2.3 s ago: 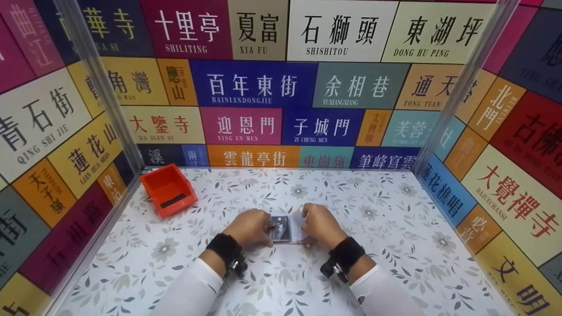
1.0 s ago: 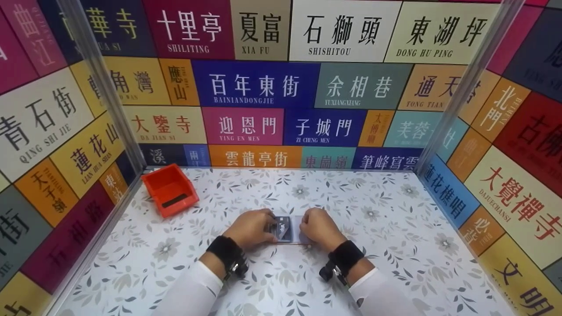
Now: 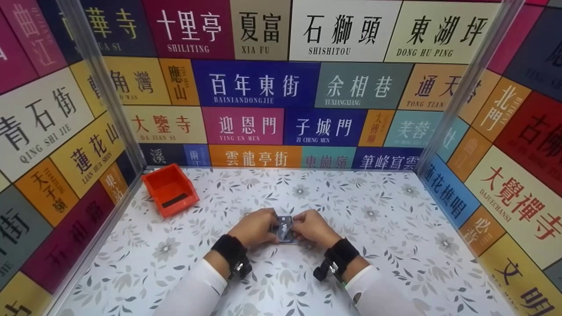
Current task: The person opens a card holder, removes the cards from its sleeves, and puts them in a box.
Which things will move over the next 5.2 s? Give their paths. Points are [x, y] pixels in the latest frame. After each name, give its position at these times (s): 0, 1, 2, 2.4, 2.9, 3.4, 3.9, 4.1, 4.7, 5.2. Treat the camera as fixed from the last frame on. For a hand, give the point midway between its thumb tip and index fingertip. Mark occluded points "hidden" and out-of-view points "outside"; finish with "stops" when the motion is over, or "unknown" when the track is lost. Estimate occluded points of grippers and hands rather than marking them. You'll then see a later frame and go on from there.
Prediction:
black VIP card: [284, 228] [284, 228] [287, 228] [297, 225] [297, 214] [288, 210] [285, 209] [285, 210] [265, 199] [236, 189]
left hand: [284, 233] [283, 233] [283, 233] [281, 232] [284, 222] [287, 200] [287, 203] [286, 203] [269, 194] [241, 186]
right hand: [298, 218] [298, 220] [298, 222] [308, 220] [309, 209] [300, 204] [296, 205] [296, 205] [305, 221] [308, 227]

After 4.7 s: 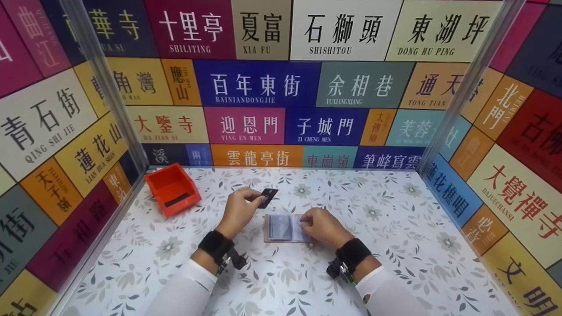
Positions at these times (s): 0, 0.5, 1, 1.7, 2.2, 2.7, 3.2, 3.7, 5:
black VIP card: [266, 198] [237, 188] [198, 178] [186, 194] [188, 195] [182, 197] [176, 199] stops
left hand: [270, 193] [243, 186] [199, 177] [183, 186] [186, 192] [195, 194] [238, 191] [273, 211] [279, 220]

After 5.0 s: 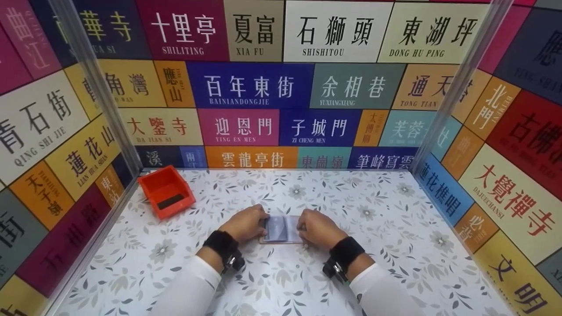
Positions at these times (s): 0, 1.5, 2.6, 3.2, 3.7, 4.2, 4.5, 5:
right hand: [303, 227] [285, 230] [307, 213] [308, 217] [307, 223] [296, 218] stops

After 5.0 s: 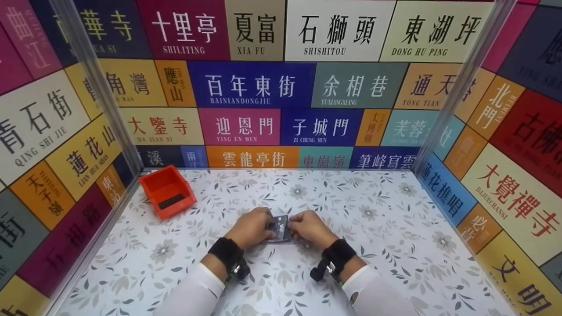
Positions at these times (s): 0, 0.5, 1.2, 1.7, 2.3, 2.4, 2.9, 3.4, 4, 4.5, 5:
black VIP card: [279, 227] [280, 226] [293, 222] [291, 209] [285, 208] [285, 208] [280, 208] [257, 197] [230, 189] [194, 187] [180, 196]
left hand: [281, 228] [280, 230] [279, 230] [279, 214] [284, 199] [285, 200] [281, 200] [260, 190] [232, 184] [195, 187] [179, 193]
right hand: [294, 219] [291, 221] [304, 217] [304, 207] [298, 206] [297, 206] [297, 209] [304, 222] [305, 226] stops

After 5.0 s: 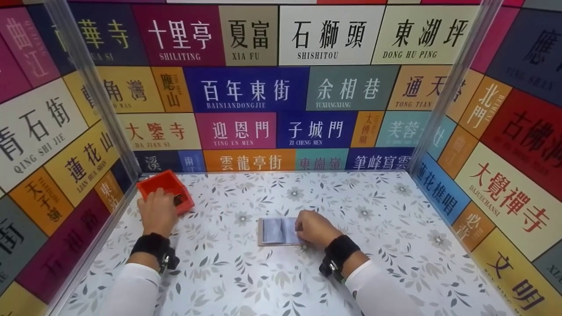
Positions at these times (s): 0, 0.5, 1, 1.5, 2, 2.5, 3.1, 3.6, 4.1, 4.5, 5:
left hand: [176, 197] [179, 200] [186, 205] [233, 201] [267, 215] [274, 225] stops
right hand: [303, 228] [303, 227] [303, 228] [303, 227] [303, 227] [302, 228] [303, 228] [303, 226] [284, 230] [285, 233] [295, 222]

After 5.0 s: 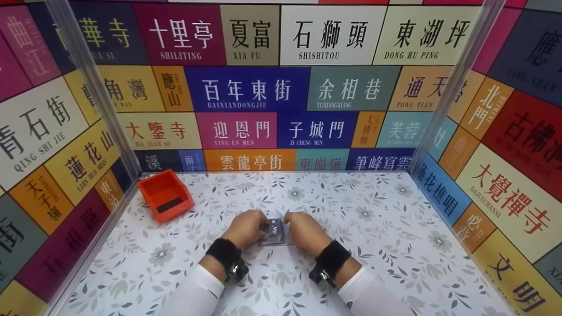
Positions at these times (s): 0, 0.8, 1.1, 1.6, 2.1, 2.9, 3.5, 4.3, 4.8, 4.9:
black VIP card: [273, 230] [273, 230] [273, 230] [273, 230] [276, 229] [277, 227] [281, 226] [288, 212] [285, 207] [285, 207]
left hand: [273, 228] [273, 229] [273, 230] [273, 229] [275, 230] [276, 231] [273, 231] [284, 214] [284, 205] [284, 205]
right hand: [295, 223] [306, 218] [307, 220] [296, 221] [290, 223] [287, 221] [289, 221] [298, 208] [295, 204] [295, 204]

